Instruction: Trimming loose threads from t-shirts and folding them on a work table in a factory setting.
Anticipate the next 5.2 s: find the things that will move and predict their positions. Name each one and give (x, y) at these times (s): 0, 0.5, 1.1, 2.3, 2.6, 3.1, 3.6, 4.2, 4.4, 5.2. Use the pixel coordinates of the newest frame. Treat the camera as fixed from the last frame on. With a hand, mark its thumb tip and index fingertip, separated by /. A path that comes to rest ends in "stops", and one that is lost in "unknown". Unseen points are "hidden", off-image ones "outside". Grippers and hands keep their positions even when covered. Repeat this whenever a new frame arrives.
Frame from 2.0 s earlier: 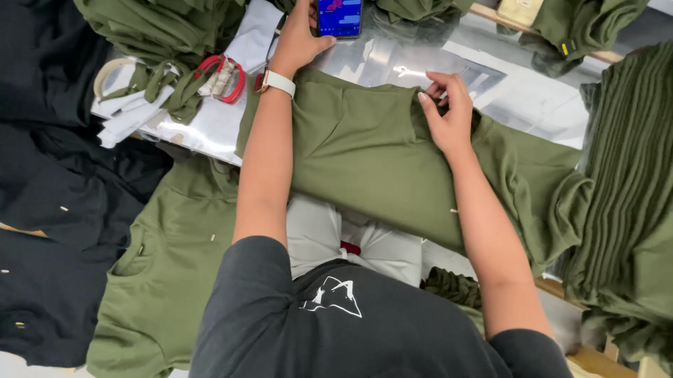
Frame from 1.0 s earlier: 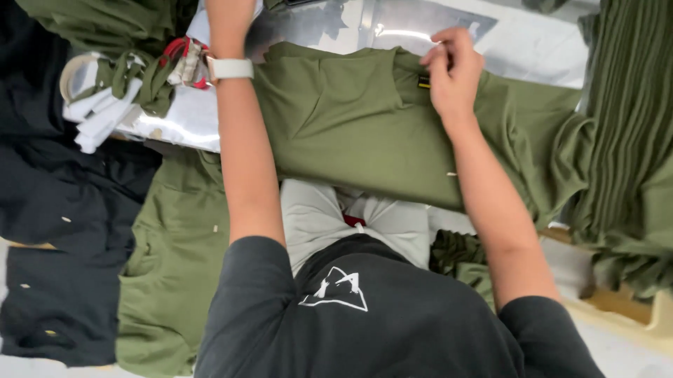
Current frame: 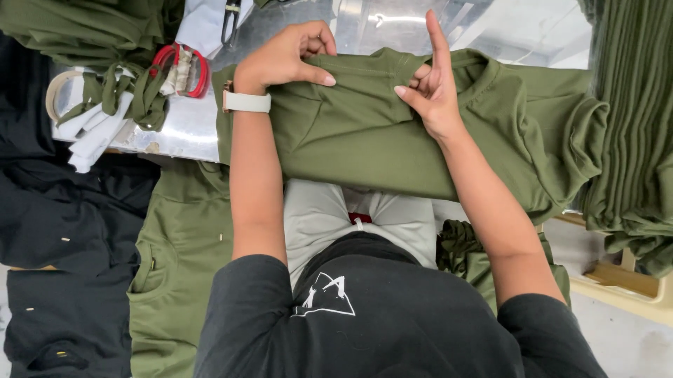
black thread snips: (230, 21) (230, 21) (230, 21) (230, 21) (230, 21) hidden hidden (397, 48) (405, 55) (390, 37)
left hand: (335, 83)/(331, 56) (319, 68)/(316, 37) (311, 50)/(302, 30) (377, 45)/(378, 42) (375, 45)/(380, 39) unknown
right hand: (394, 84)/(432, 19) (396, 80)/(436, 15) (396, 77)/(436, 13) (429, 62)/(429, 64) (429, 56)/(435, 63) (429, 67)/(423, 74) (430, 50)/(431, 46) (428, 50)/(426, 52) (428, 49)/(426, 53) (407, 62)/(407, 59)

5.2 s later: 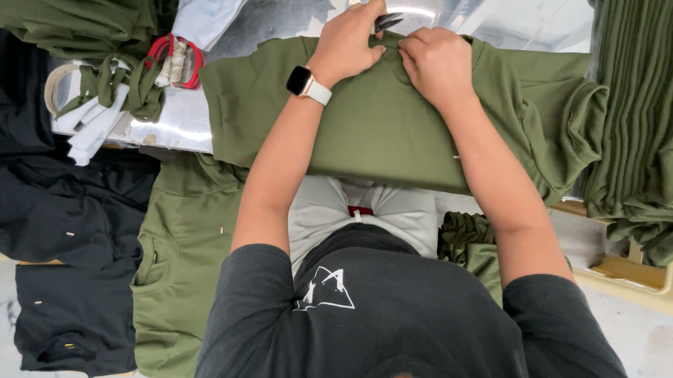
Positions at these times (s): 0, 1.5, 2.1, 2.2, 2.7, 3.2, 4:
black thread snips: (385, 22) (401, 41) (404, 35) (380, 10) (351, 8) (356, 8) (366, 11)
left hand: (377, 50)/(377, 27) (401, 48)/(386, 42) (405, 38)/(390, 33) (395, 16)/(380, 18) (365, 26)/(361, 16) (366, 26)/(359, 16) (368, 33)/(364, 16)
right hand: (403, 48)/(404, 46) (422, 38)/(422, 39) (436, 26)/(433, 27) (478, 2)/(479, 4) (484, 47)/(491, 28) (480, 43)/(484, 27) (451, 48)/(474, 26)

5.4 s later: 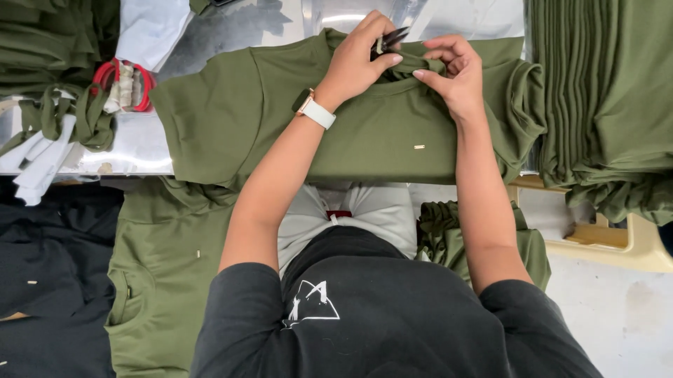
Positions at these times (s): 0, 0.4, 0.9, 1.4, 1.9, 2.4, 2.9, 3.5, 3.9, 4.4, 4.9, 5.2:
black thread snips: (389, 40) (403, 57) (395, 50) (396, 54) (396, 53) (405, 67) (408, 68) (411, 68) stops
left hand: (399, 56)/(393, 49) (408, 67)/(398, 62) (404, 64)/(400, 60) (400, 68)/(394, 54) (403, 63)/(392, 53) (404, 69)/(390, 65) (407, 69)/(395, 66) (408, 66)/(394, 67) (409, 66)/(394, 66) (411, 68)/(397, 66) stops
right hand: (415, 71)/(429, 46) (412, 72)/(426, 49) (410, 74)/(425, 51) (421, 61)/(426, 51) (411, 67)/(416, 64) (407, 74)/(419, 70) stops

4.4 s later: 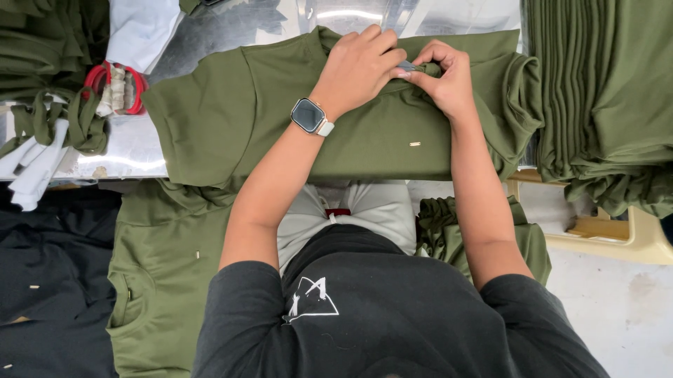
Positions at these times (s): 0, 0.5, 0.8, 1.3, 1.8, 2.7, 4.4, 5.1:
right hand: (402, 71)/(416, 69) (400, 72)/(416, 71) (400, 73)/(414, 72) (401, 74)/(414, 71) (399, 72)/(414, 72) (401, 73)/(416, 72) (393, 60)/(411, 35) (423, 50)/(416, 39)

